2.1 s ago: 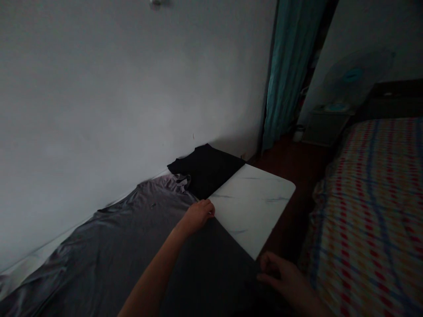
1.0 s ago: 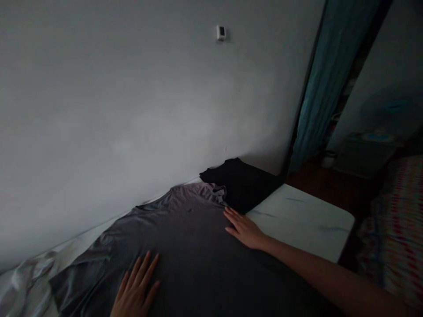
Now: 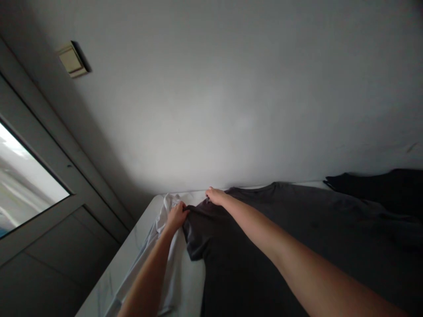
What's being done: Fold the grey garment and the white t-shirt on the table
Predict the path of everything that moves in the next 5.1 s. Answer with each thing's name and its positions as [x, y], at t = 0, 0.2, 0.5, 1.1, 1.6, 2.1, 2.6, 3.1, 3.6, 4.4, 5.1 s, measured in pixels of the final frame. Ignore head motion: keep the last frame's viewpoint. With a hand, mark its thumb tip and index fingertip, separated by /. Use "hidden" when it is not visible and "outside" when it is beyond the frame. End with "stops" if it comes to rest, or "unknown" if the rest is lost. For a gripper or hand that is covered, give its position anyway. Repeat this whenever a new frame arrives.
dark grey t-shirt: [291, 251] [289, 250] [296, 263] [321, 316] outside [317, 306] [312, 299] [305, 284] [281, 259] [293, 279] [287, 256]
left hand: [187, 211]/[186, 209] [185, 211]/[185, 209] [187, 218]/[186, 214] outside [197, 307]/[206, 298] [205, 256]/[205, 255] [190, 255]/[194, 250] [190, 254]/[195, 251] [191, 258]/[199, 242] [191, 257]/[199, 245] [242, 201]/[237, 195]
right hand: [210, 194]/[208, 197] [210, 192]/[210, 195] [208, 207]/[205, 204] [203, 262]/[199, 250] [208, 242]/[209, 247] [207, 244]/[210, 245] [205, 259]/[202, 252] [201, 236]/[198, 237] unknown

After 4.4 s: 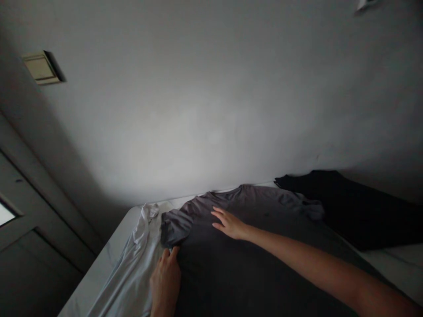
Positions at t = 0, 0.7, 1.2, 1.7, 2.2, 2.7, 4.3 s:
dark grey t-shirt: [254, 260] [252, 245] [249, 239] [256, 242] [257, 258] [269, 302] [257, 258]
left hand: [171, 262]/[179, 250] [217, 204]/[213, 200] [208, 190]/[208, 191] [227, 205]/[222, 197] [216, 223]/[211, 213] outside/[190, 297] outside
right hand: [213, 224]/[209, 214] [252, 194]/[249, 190] [250, 185]/[249, 186] [241, 208]/[239, 198] [247, 212]/[248, 203] [329, 272]/[318, 246] [159, 235]/[165, 226]

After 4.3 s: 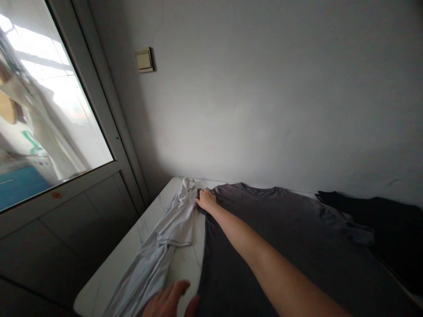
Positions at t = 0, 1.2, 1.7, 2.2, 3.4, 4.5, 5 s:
dark grey t-shirt: [278, 247] [296, 250] [301, 254] [305, 257] [290, 233] stops
left hand: [195, 277]/[193, 264] [234, 274]/[239, 252] [253, 288]/[254, 263] [260, 289]/[258, 263] [224, 189]/[228, 188] [234, 182]/[234, 184] [235, 184]/[236, 184]
right hand: [196, 201]/[200, 195] [240, 185]/[241, 185] [251, 191]/[252, 192] [251, 188]/[253, 188] [254, 197]/[254, 196] [262, 203]/[262, 200] [265, 205]/[265, 202]

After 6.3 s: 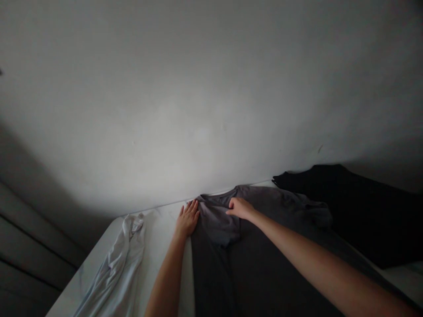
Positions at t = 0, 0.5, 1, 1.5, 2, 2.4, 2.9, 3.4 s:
dark grey t-shirt: [258, 251] [259, 251] [262, 255] [281, 277] [289, 292] stops
left hand: [198, 212]/[198, 202] [199, 212]/[198, 201] [200, 211]/[202, 202] [214, 243]/[210, 226] [213, 242]/[215, 227] [211, 242]/[215, 227] [212, 242]/[216, 227] [212, 246]/[215, 228]
right hand: [229, 212]/[230, 209] [230, 209]/[231, 206] [232, 214]/[234, 204] [231, 237]/[236, 224] [227, 235]/[229, 219] [231, 244]/[221, 226] [238, 241]/[230, 234] [212, 242]/[213, 227]

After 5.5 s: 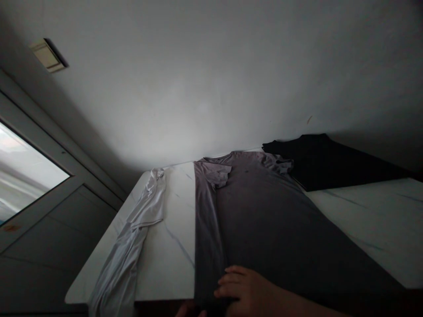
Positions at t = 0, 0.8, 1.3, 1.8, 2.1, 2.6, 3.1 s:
dark grey t-shirt: [254, 220] [253, 215] [248, 210] [244, 203] [244, 197] [238, 191] [248, 187]
right hand: outside [216, 292]/[202, 267] [211, 206]/[207, 195] [219, 183]/[215, 183] [217, 181]/[214, 181] [208, 171]/[210, 163] [234, 182]/[234, 172]

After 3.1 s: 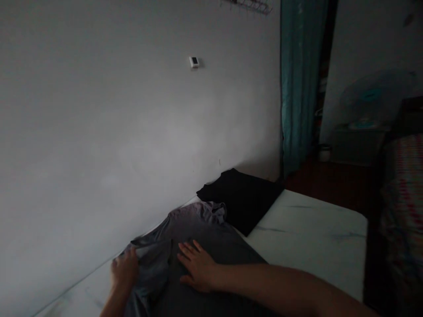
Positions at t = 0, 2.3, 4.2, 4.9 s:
dark grey t-shirt: [198, 273] [177, 289] [175, 280] outside
right hand: [178, 280]/[176, 256] [206, 253]/[202, 253] unknown

